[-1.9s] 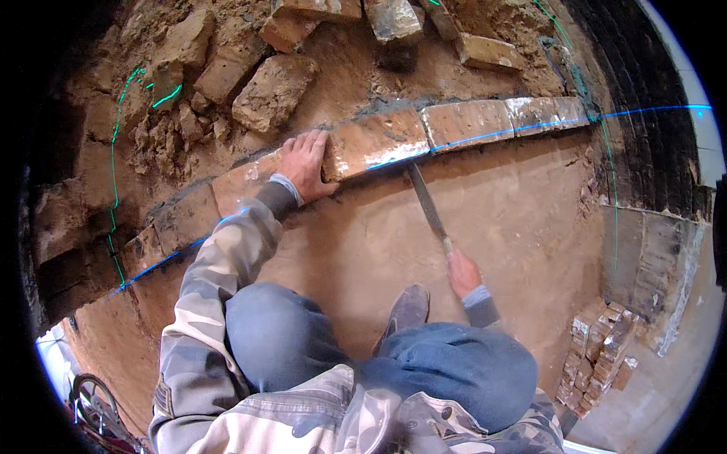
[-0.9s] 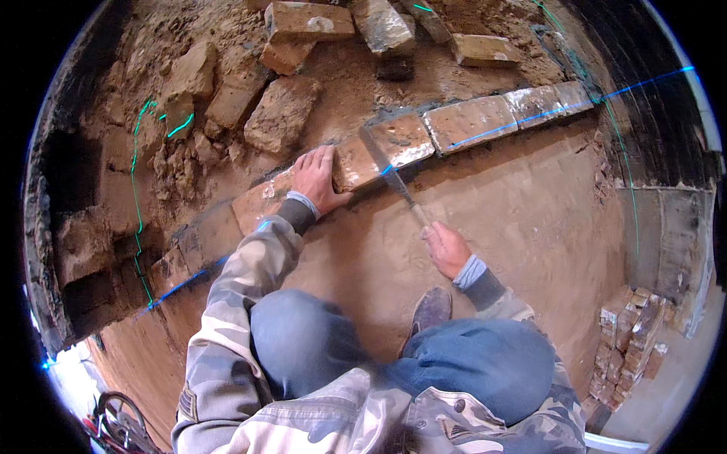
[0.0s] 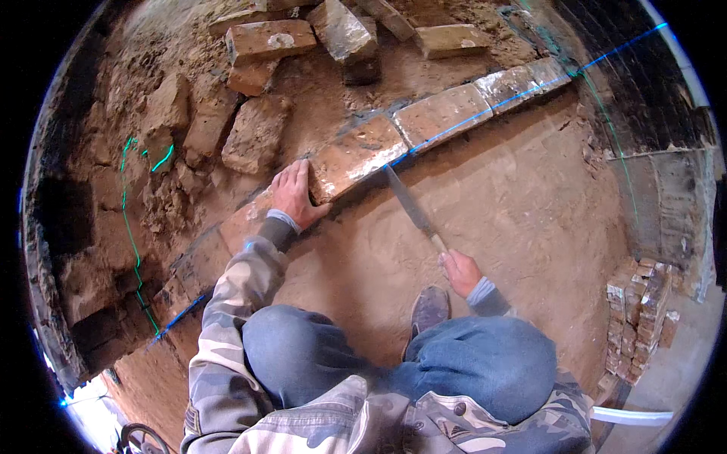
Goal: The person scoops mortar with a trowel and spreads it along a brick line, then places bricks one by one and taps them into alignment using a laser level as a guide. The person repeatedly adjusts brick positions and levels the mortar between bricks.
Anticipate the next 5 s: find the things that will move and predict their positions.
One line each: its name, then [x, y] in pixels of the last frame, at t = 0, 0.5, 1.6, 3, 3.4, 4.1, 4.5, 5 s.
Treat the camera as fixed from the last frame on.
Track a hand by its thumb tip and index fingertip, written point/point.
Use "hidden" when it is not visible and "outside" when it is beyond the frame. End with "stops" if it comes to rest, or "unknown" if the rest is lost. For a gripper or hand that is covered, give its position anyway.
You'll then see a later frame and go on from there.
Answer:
steel brick trowel with wooden handle: [419, 216] [486, 185] [487, 174] [461, 222] [440, 219] [484, 208] [450, 199] [438, 177]
left hand: [325, 205]/[304, 159] [403, 161]/[381, 105] [411, 153]/[393, 107] [366, 164]/[349, 117] [310, 226]/[281, 177] [324, 217]/[295, 166] stops
right hand: [443, 257]/[446, 264] [495, 229]/[492, 240] [500, 209]/[503, 219] [478, 261]/[482, 268] [471, 262]/[481, 269] [527, 235]/[529, 239] [495, 181]/[499, 174] [484, 166]/[488, 160]

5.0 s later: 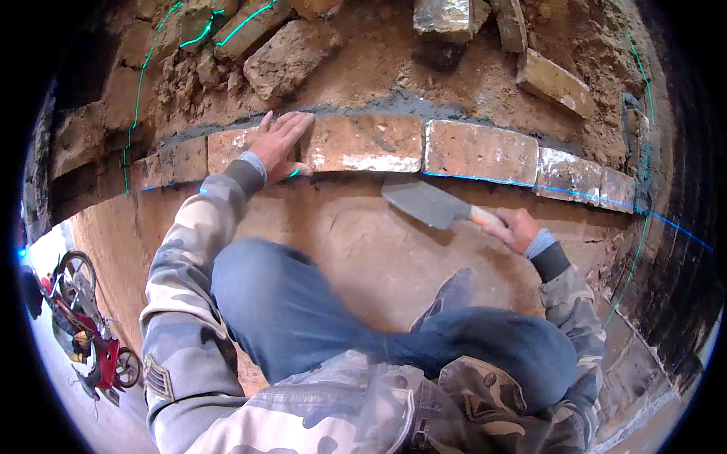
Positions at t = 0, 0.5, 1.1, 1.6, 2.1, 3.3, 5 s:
steel brick trowel with wooden handle: [438, 207] [457, 229] [503, 229] [523, 216] [524, 221] [525, 216] [549, 238]
left hand: [307, 174]/[310, 115] [308, 163]/[312, 108] [447, 159]/[452, 174] [448, 155]/[451, 165] [449, 156]/[450, 166] [446, 154]/[450, 163] [542, 187]/[563, 148]
right hand: [486, 232]/[496, 226] [500, 258]/[509, 253] [542, 259]/[545, 251] [560, 245]/[564, 236] [564, 245]/[567, 236] [561, 247]/[565, 243] [541, 281]/[538, 296]

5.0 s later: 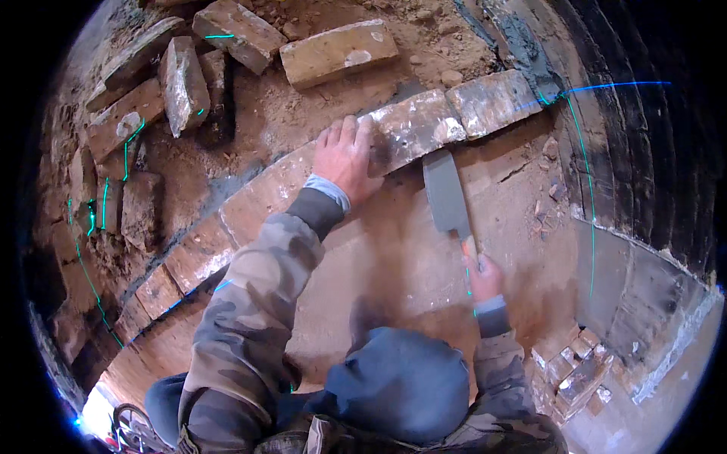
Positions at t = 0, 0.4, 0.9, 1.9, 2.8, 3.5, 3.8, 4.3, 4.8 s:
steel brick trowel with wooden handle: [451, 207] [451, 204] [454, 200] [440, 210] [442, 204] [396, 137] [380, 136] [332, 160] [360, 139]
right hand: [465, 258]/[473, 274] [467, 256]/[474, 268] [469, 253]/[474, 265] [451, 265]/[456, 277] [452, 255]/[456, 267] [417, 222]/[429, 200] [408, 222]/[418, 196] [382, 232]/[383, 206] [396, 218]/[402, 192]

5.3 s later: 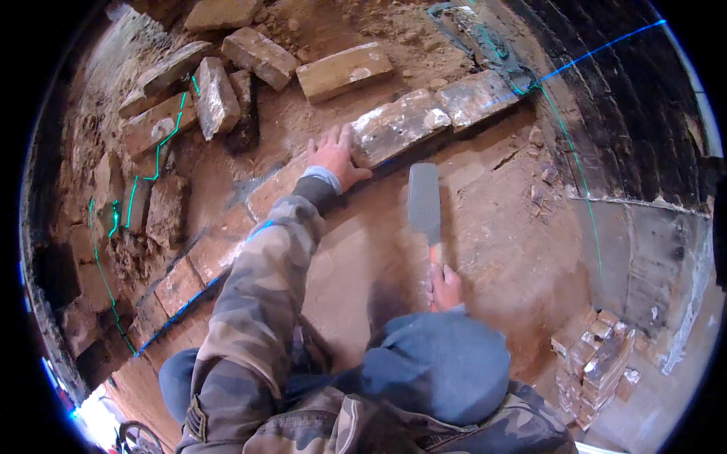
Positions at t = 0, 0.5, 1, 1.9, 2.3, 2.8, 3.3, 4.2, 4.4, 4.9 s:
steel brick trowel with wooden handle: [427, 216] [426, 197] [514, 171] [545, 168] [535, 163] [524, 140] [530, 138] [506, 158] [496, 159] [492, 161]
left hand: [365, 174]/[344, 126] [365, 173]/[344, 126] [362, 175]/[343, 127] [420, 131]/[396, 106] [452, 147]/[433, 94] [447, 142]/[431, 93] [449, 138]/[431, 92] [447, 134]/[431, 90] stops
right hand: [433, 263]/[430, 275] [429, 245]/[428, 256] [499, 197]/[489, 208] [550, 217]/[546, 231] [554, 195]/[549, 209] [547, 171]/[547, 186] [548, 164]/[548, 184] [531, 183]/[535, 202] [525, 187]/[527, 206] [523, 183]/[526, 203]

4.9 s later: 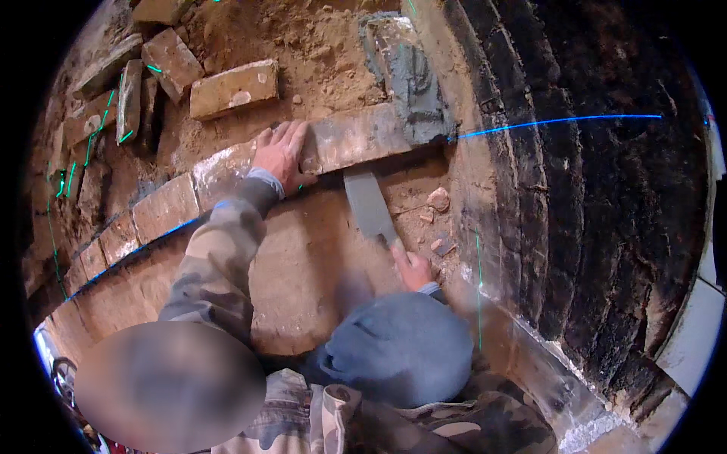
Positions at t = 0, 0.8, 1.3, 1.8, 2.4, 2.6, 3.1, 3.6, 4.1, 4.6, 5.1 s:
steel brick trowel with wooden handle: [373, 213] [416, 213] [404, 221] [410, 201] [443, 388] [444, 451] outside [86, 371] hidden outside outside
left hand: [313, 177]/[308, 121] [307, 191]/[296, 135] [316, 186]/[304, 132] [295, 179]/[277, 135] [183, 421]/[163, 394] outside/[184, 442] outside outside unknown
right hand: [398, 249]/[400, 270] [427, 260]/[427, 272] [444, 255]/[439, 267] [432, 262]/[429, 272] outside outside outside [98, 403]/[107, 402] unknown

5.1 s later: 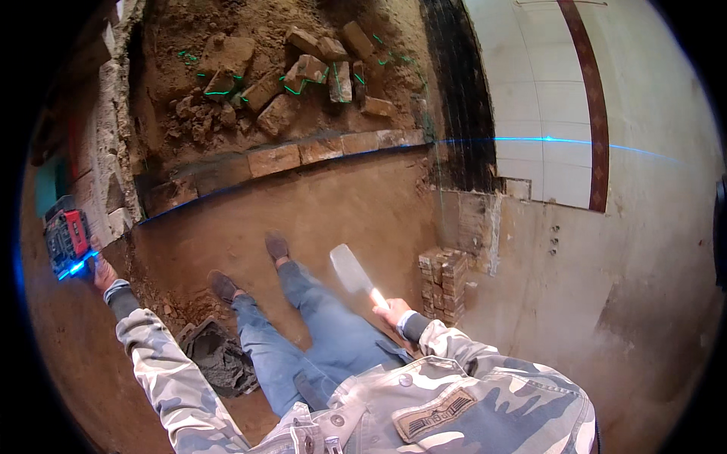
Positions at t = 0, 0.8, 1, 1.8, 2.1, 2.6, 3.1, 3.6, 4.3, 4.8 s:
steel brick trowel with wooden handle: [357, 277] [347, 271] [346, 272] [345, 276] [345, 276] [344, 274] [342, 275] [340, 270] [359, 267] [347, 276]
red and black laser level: [69, 238] [63, 232] [62, 234] [59, 238] [58, 239] [58, 239] [58, 239] [58, 248] [81, 206] [69, 222]
left hand: [88, 240]/[84, 236] [85, 235]/[73, 237] [84, 236]/[71, 239] [82, 242]/[66, 247] [80, 243]/[65, 247] [77, 245]/[64, 248] [75, 245]/[63, 247] [84, 246]/[73, 248] [108, 224]/[100, 229] [157, 287]/[143, 292]
right hand: [374, 310]/[380, 315] [364, 306]/[370, 309] [363, 307]/[368, 310] [362, 310]/[368, 314] [362, 309]/[368, 313] [362, 310]/[368, 313] [360, 311]/[366, 312] [361, 305]/[368, 305] [383, 299]/[390, 303] [372, 310]/[379, 314]

